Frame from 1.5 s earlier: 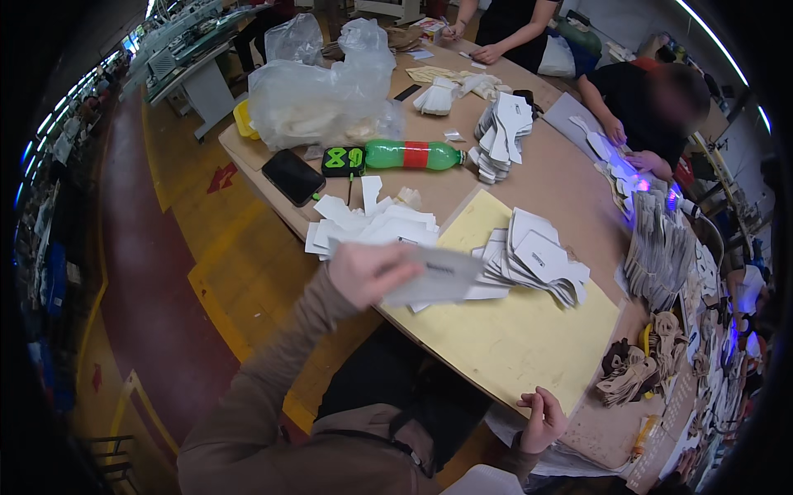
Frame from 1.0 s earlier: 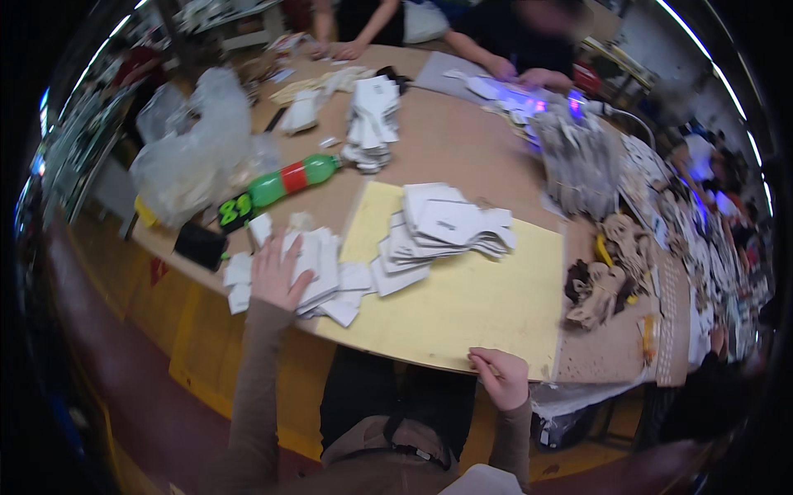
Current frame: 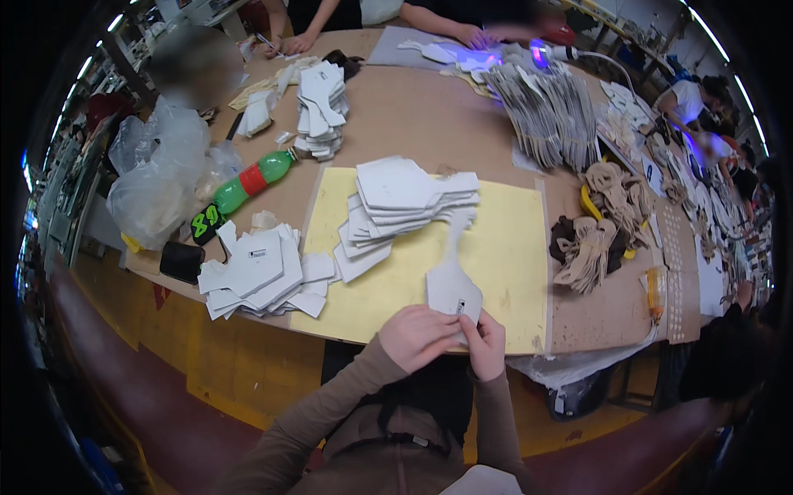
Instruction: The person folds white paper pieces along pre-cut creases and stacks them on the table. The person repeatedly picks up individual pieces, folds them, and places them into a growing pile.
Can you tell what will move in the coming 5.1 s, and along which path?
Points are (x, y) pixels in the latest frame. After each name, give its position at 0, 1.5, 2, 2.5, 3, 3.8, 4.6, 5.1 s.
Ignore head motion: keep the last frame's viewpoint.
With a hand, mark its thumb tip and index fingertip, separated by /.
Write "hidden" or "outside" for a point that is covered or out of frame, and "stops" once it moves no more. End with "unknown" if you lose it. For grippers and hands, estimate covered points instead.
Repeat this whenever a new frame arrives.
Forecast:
white cut piece with logo window: (452, 288) (432, 277) (433, 278) (448, 285) (416, 303) (470, 308) (457, 304) (460, 302)
left hand: (451, 338)/(455, 321) (416, 306)/(415, 307) (414, 308)/(414, 310) (432, 295)/(430, 302) (419, 306)/(419, 312) (449, 332)/(452, 326) (454, 334)/(452, 326) (449, 334)/(443, 322)

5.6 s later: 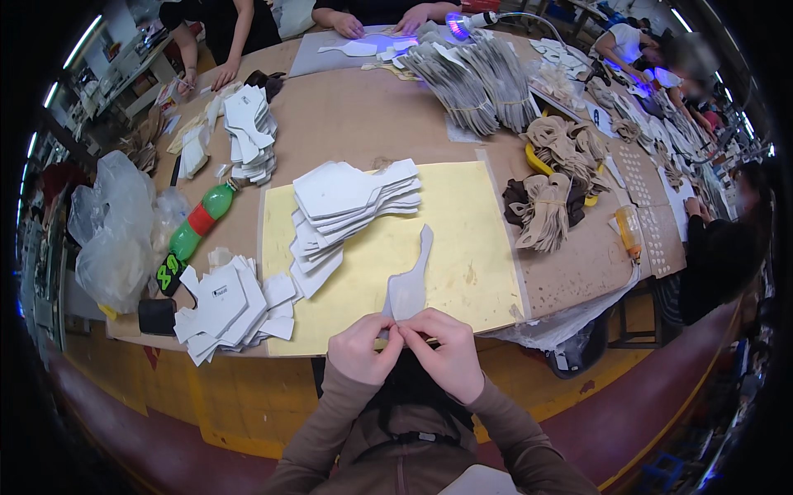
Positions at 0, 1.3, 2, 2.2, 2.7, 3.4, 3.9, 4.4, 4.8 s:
white cut piece with logo window: (406, 293) (406, 303) (415, 296) (413, 302) (415, 304) (428, 318) (428, 321) (420, 332) (403, 319)
small FAGUO logo label: hidden hidden hidden hidden hidden hidden hidden (395, 328) (378, 311)
left hand: (396, 330)/(389, 326) (390, 335)/(385, 333) (398, 327)/(396, 321) (395, 328)/(395, 327) (404, 332)/(401, 332) (412, 340)/(409, 339) (415, 345)/(409, 343) (387, 343)/(383, 341) (366, 329)/(366, 325)
right hand: (405, 332)/(403, 326) (407, 331)/(402, 326) (414, 322)/(412, 321) (423, 317)/(417, 319) (440, 303)/(434, 306) (464, 283)/(457, 284) (479, 270)/(471, 271) (506, 250)/(501, 247) (446, 317)/(450, 295)

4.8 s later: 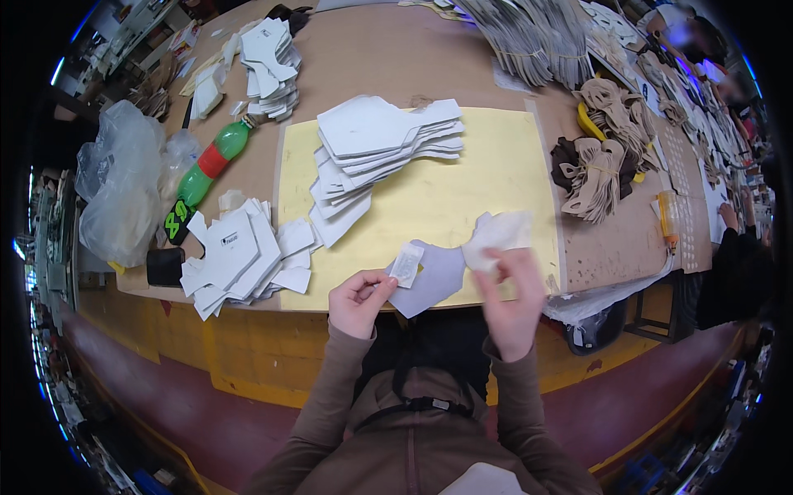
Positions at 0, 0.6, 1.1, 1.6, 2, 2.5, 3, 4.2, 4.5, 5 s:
white cut piece with logo window: (431, 276) (400, 272) (358, 258) (358, 258) (358, 258) (360, 257) (369, 327) (435, 304) (430, 277) (430, 276)
small FAGUO logo label: (405, 265) (463, 262) (442, 283) (449, 281) (448, 283) (507, 261) (494, 253) (430, 257) stops
left hand: (390, 284)/(390, 279) (356, 281)/(355, 268) (428, 288)/(427, 270) (429, 280)/(429, 266) (429, 290)/(427, 278) (328, 259)/(307, 229) (339, 363)/(345, 334) (415, 311)/(413, 307) (410, 283)/(403, 284) (412, 285)/(397, 292)
right hand: (480, 279)/(487, 255) (475, 270)/(466, 261) (459, 284)/(450, 286) (463, 278)/(456, 285) (465, 276)/(462, 282) (523, 267)/(521, 266) (515, 255)/(514, 245) (474, 284)/(477, 281) (463, 267)/(475, 265) (462, 270)/(473, 267)

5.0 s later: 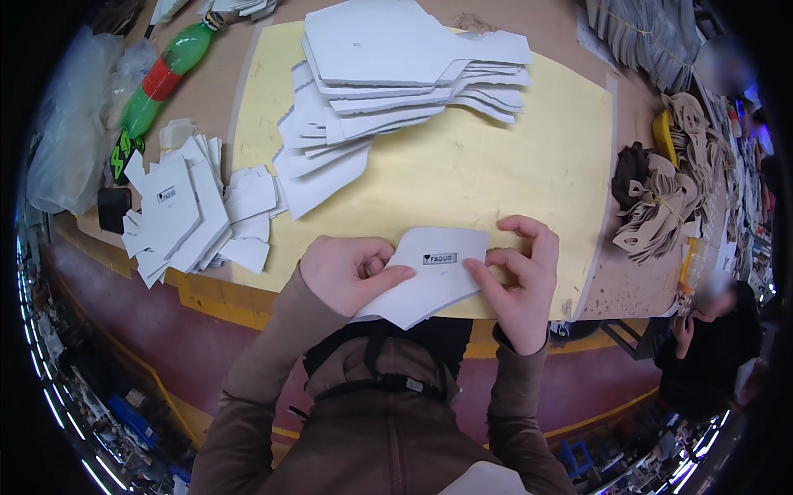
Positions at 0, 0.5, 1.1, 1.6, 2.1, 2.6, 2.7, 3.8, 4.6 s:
white cut piece with logo window: (431, 275) (430, 275) (434, 286) (435, 287) (435, 283) (444, 377) (441, 382) (426, 362) (431, 279)
left hand: (404, 274)/(383, 277) (406, 275)/(379, 279) (409, 289)/(400, 269) (404, 290)/(399, 272) (405, 287)/(399, 263) (409, 307)/(414, 279) (412, 301)/(417, 272) (406, 379)/(423, 323) (406, 272)/(388, 274)
right hand: (471, 265)/(486, 265) (471, 267)/(486, 267) (475, 277)/(490, 276) (477, 277)/(493, 277) (474, 272)/(490, 271) (487, 363)/(496, 351) (486, 377)/(493, 366) (451, 378)/(467, 378) (471, 281)/(485, 281)

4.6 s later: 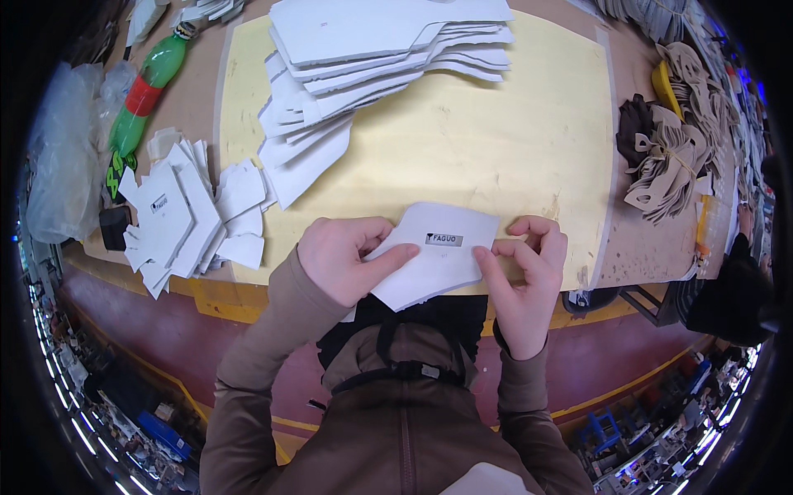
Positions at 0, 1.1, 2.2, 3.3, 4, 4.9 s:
left hand: (407, 251)/(390, 255) (410, 252)/(391, 259) (413, 250)/(385, 257) (414, 272)/(429, 251) (398, 286)/(426, 257) (404, 278)/(420, 236)

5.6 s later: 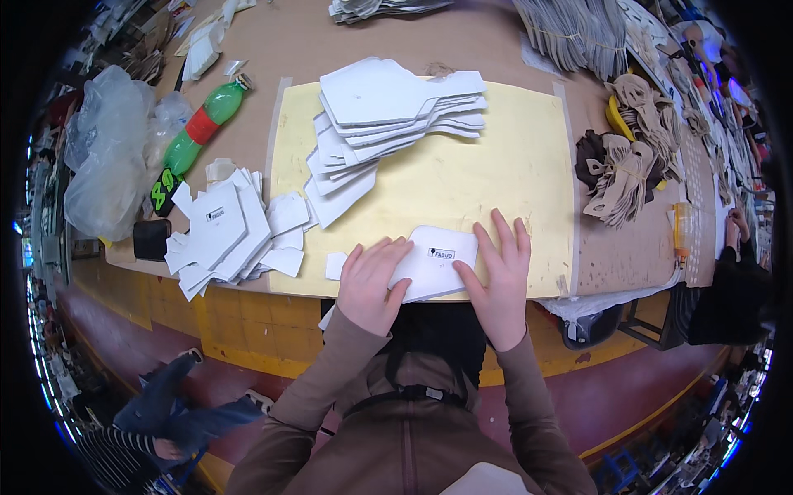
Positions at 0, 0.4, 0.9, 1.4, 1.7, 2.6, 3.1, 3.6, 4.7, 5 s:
white cut piece with logo window: (431, 265) (457, 262) (450, 259) (457, 260) (459, 260) (451, 259) (456, 253) (457, 253) (454, 243) (452, 247)
small FAGUO logo label: (442, 254) (481, 268) (471, 265) (465, 261) (465, 261) (465, 261) (465, 261) (465, 261) (465, 261) hidden
left hand: (404, 281)/(405, 244) (419, 306)/(445, 287) (367, 316)/(361, 279) (392, 326)/(394, 297) (378, 306)/(378, 286) (408, 275)/(435, 246) (422, 269)/(439, 256) (421, 260)/(418, 266) (416, 247)/(417, 210) (411, 230)/(416, 206)
right hand: (466, 260)/(473, 231) (526, 283)/(525, 278) (441, 317)/(434, 299) (402, 318)/(401, 297) (425, 304)/(426, 295) (438, 319)/(436, 312) (452, 313)/(446, 310) (458, 310)/(454, 305) (433, 296)/(474, 253) (463, 276)/(495, 234)

